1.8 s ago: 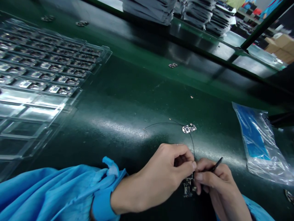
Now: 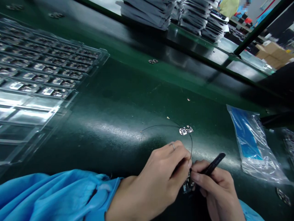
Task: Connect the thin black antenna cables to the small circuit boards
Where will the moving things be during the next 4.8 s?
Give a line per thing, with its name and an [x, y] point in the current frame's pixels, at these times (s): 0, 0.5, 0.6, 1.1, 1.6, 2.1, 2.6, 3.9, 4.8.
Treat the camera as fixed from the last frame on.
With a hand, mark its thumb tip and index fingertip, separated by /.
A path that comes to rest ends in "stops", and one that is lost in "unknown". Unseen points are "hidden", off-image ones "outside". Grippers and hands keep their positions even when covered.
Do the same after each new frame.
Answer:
thin black antenna cable: [190, 135] [189, 136] [188, 136] [187, 138] [185, 139] [185, 138] [175, 155] [188, 138] [184, 139]
left hand: [187, 160]/[187, 176] [189, 159]/[187, 174] [190, 158]/[187, 173] [188, 160]/[190, 174] [190, 165]/[189, 178] [188, 164]/[189, 177] [187, 161]/[192, 177] [192, 165]/[194, 176] [191, 163]/[198, 177]
right hand: [191, 172]/[192, 184] [191, 175]/[190, 183] [192, 174]/[191, 182] [192, 174]/[193, 186] [191, 174]/[191, 183] [191, 174]/[190, 181] [191, 174]/[190, 183] [195, 170]/[195, 179] [189, 174]/[188, 184]

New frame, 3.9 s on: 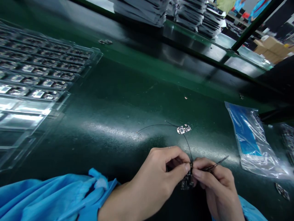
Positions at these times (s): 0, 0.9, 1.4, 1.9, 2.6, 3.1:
small dark circuit board: [187, 180] [184, 185] [186, 187] [185, 189] [185, 186] [187, 186]
left hand: [189, 164]/[192, 175] [188, 162]/[195, 177] [191, 164]/[189, 178] [190, 166]/[189, 181] [187, 163]/[186, 177] [188, 162]/[188, 177]
right hand: [193, 169]/[193, 178] [187, 173]/[186, 184] [190, 176]/[194, 189] [188, 177]/[192, 191] [189, 176]/[190, 186] [190, 176]/[191, 186]

